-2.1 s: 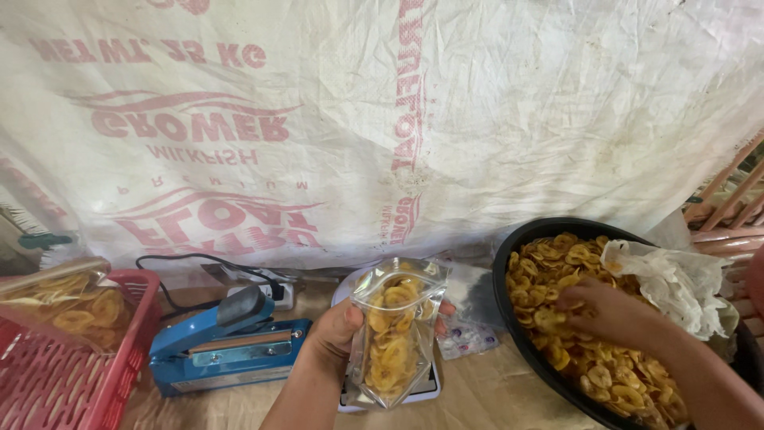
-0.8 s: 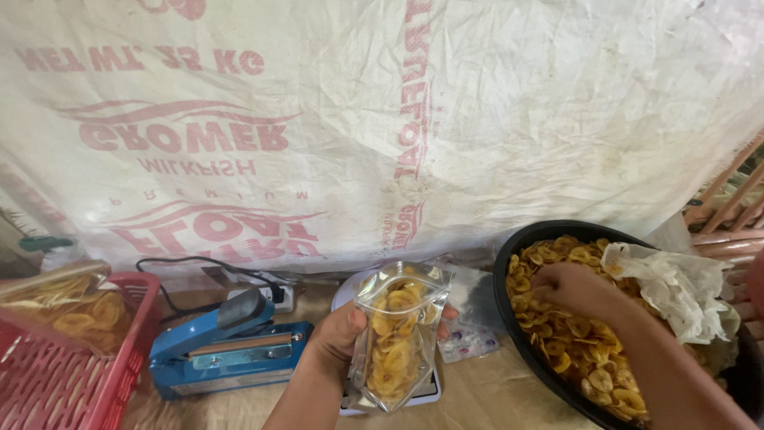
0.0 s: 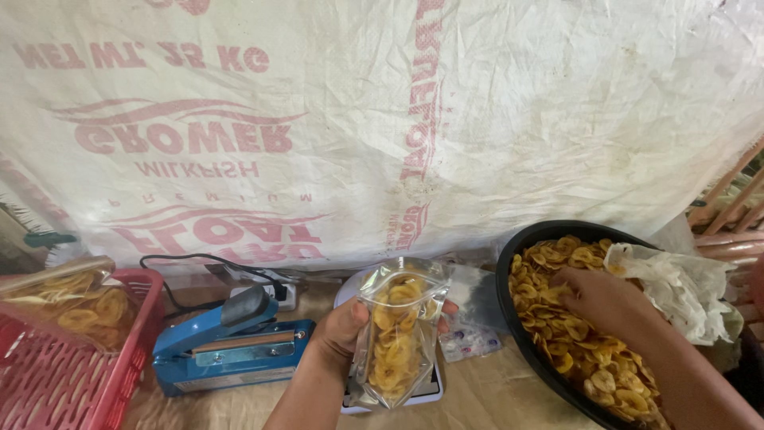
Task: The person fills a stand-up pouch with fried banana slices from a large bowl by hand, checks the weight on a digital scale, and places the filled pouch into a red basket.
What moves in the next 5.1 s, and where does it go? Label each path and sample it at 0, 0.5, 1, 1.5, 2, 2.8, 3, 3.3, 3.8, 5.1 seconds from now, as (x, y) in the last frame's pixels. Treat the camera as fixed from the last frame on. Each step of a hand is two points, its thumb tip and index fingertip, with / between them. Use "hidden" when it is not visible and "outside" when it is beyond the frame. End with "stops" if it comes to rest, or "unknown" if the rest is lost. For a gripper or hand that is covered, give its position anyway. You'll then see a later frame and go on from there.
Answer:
clear stand-up pouch of banana chips: (398, 333) (400, 341) (434, 293) (448, 217) (463, 215) (387, 267) (387, 273) (390, 273) (393, 270) (396, 273)
left hand: (357, 308)/(432, 279) (361, 312)/(434, 277) (365, 286)/(420, 262) (385, 247)/(399, 244) (396, 252)/(383, 243) (397, 289)/(388, 250) (393, 290)/(379, 255) (388, 299)/(370, 252) (393, 305)/(368, 253) (362, 284)/(363, 279)
right hand: (557, 297)/(554, 284) (433, 268)/(411, 244) (465, 246)/(464, 245) (500, 196)/(500, 181) (494, 181)/(492, 173) (411, 260)/(403, 249) (409, 268)/(395, 241) (519, 253)/(519, 240) (564, 321)/(553, 310) (490, 216)/(488, 210)

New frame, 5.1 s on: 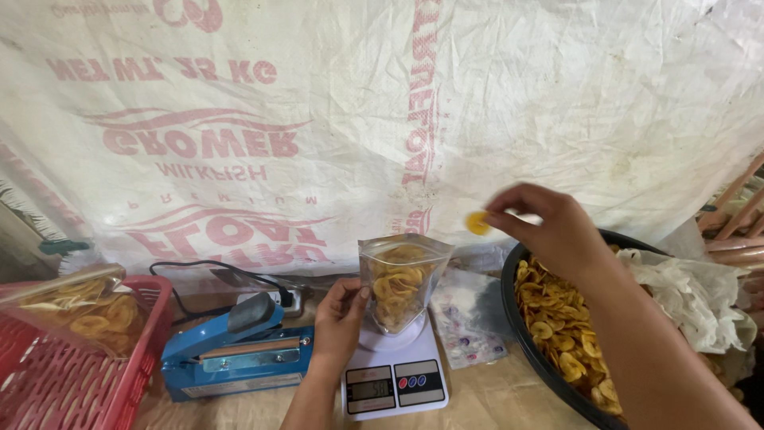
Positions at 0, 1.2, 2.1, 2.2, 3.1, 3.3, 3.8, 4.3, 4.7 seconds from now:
fried banana slice: hidden hidden (529, 297) (532, 297) (424, 237) hidden hidden hidden hidden
right hand: (491, 225)/(490, 219) (550, 272)/(546, 268) (532, 307)/(536, 295) (535, 301)/(544, 294) (413, 231)/(414, 220) (416, 229)/(416, 217) (602, 344)/(637, 315) (588, 326)/(585, 286) (597, 305)/(588, 295)

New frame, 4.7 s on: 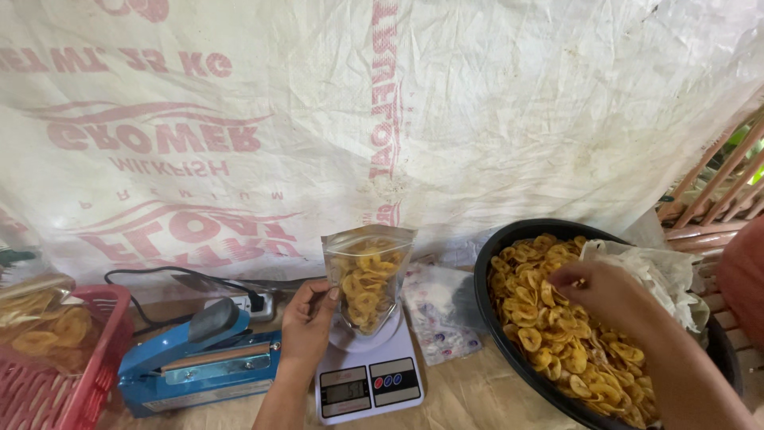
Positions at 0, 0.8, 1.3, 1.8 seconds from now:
fried banana slice: (548, 291) (475, 251) (441, 247) (470, 247)
left hand: (336, 293)/(336, 290) (337, 292)/(337, 286) (340, 292)/(333, 275) (339, 297)/(316, 268)
right hand: (554, 292)/(546, 282) (492, 245)/(482, 233) (457, 238)/(442, 231) (490, 245)/(470, 237)

